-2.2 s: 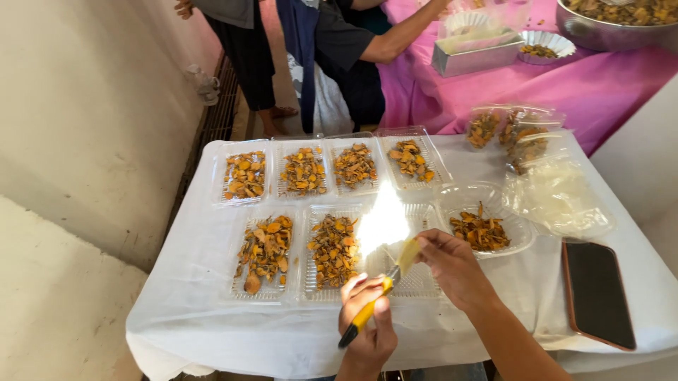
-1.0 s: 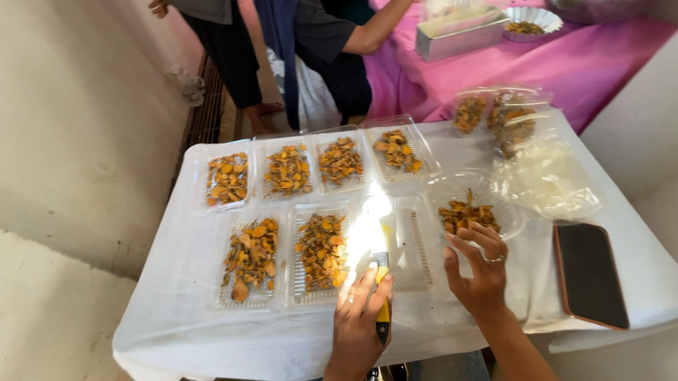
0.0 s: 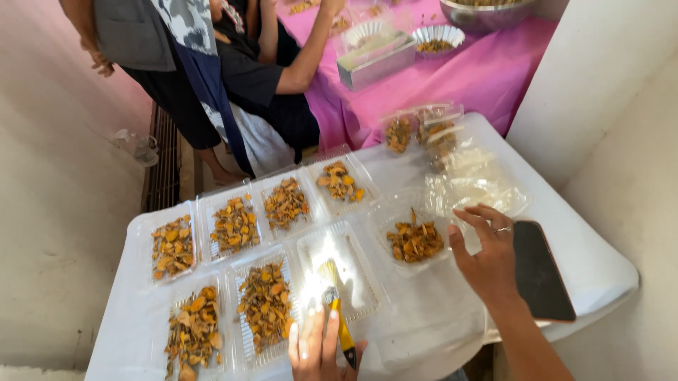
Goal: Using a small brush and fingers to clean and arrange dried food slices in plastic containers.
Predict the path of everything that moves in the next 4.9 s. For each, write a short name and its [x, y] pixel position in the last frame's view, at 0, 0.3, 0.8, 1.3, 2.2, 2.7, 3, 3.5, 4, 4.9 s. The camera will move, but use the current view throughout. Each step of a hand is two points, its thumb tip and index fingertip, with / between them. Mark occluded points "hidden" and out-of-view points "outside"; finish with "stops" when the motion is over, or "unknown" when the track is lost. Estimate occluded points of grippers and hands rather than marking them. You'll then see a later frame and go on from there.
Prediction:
small yellow-handled brush: [336, 309] [331, 305] [331, 304] [324, 319] [332, 319] stops
clear plastic zip pouch: hidden hidden hidden hidden [464, 189] [396, 376] [378, 370] [382, 371] outside outside
left hand: [363, 339]/[333, 313] [361, 341]/[332, 316] [351, 335]/[336, 316] [342, 349]/[337, 327] [378, 380]/[338, 327] [386, 376]/outside [375, 360]/[374, 373] [380, 370]/outside outside outside/[364, 365]
right hand: [450, 229]/[454, 213] [432, 224]/[442, 199] [435, 221]/[443, 199] [439, 220]/[449, 195] [480, 190]/[479, 190] [395, 366]/[397, 361] outside/[373, 330] [377, 377]/[364, 349] outside/[349, 353] outside/[348, 349]

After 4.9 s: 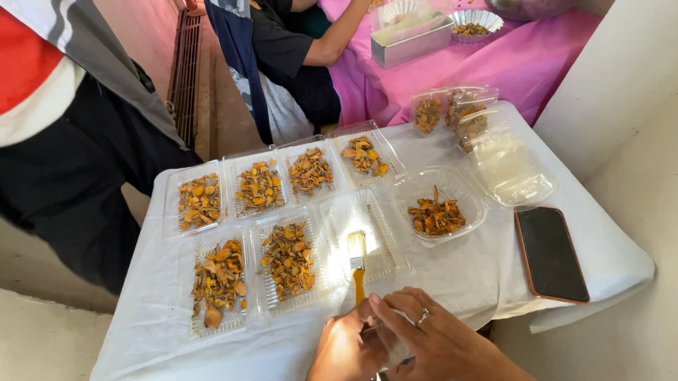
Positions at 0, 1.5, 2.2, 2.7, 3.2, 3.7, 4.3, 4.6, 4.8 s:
clear plastic zip pouch: [385, 341] [505, 228] [465, 196] [450, 197] [445, 198] [470, 199] [468, 206] [463, 205] [450, 203]
handful of dried orange slices: hidden [439, 213] [425, 190] [432, 182] [451, 193] [468, 203] [469, 211] [466, 209] hidden
handful of dried orange slices: hidden hidden hidden hidden hidden hidden [433, 218] [418, 194] [419, 182]
left hand: [381, 338]/[383, 323] [429, 239]/[446, 228] [433, 196]/[428, 178] [433, 189]/[434, 172] [440, 193]/[441, 171] [421, 204]/[424, 192] [420, 228]/[424, 217] [418, 201]/[419, 188] [421, 190]/[423, 174]
right hand: [381, 356]/[376, 302] [471, 245]/[512, 199] [438, 218]/[474, 167] [424, 216]/[457, 170] [418, 218]/[447, 174] [438, 214]/[481, 174] [437, 221]/[483, 178] [431, 223]/[474, 177] [426, 221]/[464, 176]

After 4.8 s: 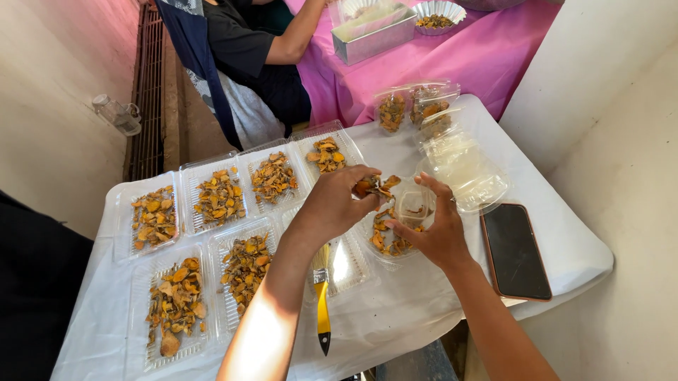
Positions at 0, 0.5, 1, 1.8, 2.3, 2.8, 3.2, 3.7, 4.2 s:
handful of dried orange slices: [376, 187] [390, 193] [401, 198] [400, 202] [397, 204] [411, 202] [404, 197] [400, 209] [406, 214]
left hand: [378, 196]/[381, 178] [373, 192]/[378, 184] [389, 200]/[394, 178] [389, 198]/[389, 189] [387, 192]/[387, 184] [416, 213]/[405, 201] [405, 191]/[398, 170] [399, 199]/[400, 201] [401, 218]/[401, 208]
right hand: [389, 225]/[425, 177] [376, 223]/[407, 178] [374, 218]/[407, 174] [374, 229]/[408, 179] [392, 224]/[409, 202] [392, 215]/[412, 194] [396, 217]/[404, 202] [404, 212]/[402, 195] [422, 217]/[418, 197]

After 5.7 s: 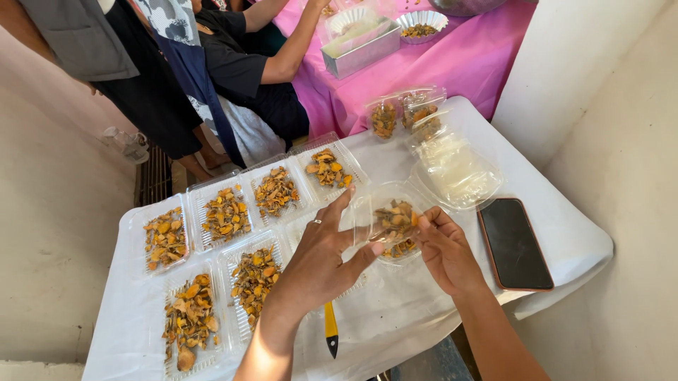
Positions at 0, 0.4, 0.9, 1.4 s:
clear plastic zip pouch: [390, 220] [401, 223] [409, 212] [476, 220]
handful of dried orange slices: [394, 220] [404, 223] [414, 210] [474, 226]
left hand: [376, 243]/[382, 229] [391, 234]/[386, 232] [399, 234]/[396, 227] [408, 222]/[406, 204]
right hand: [423, 222]/[426, 226] [431, 224]/[428, 230] [426, 253]/[455, 204] [441, 242]/[496, 191]

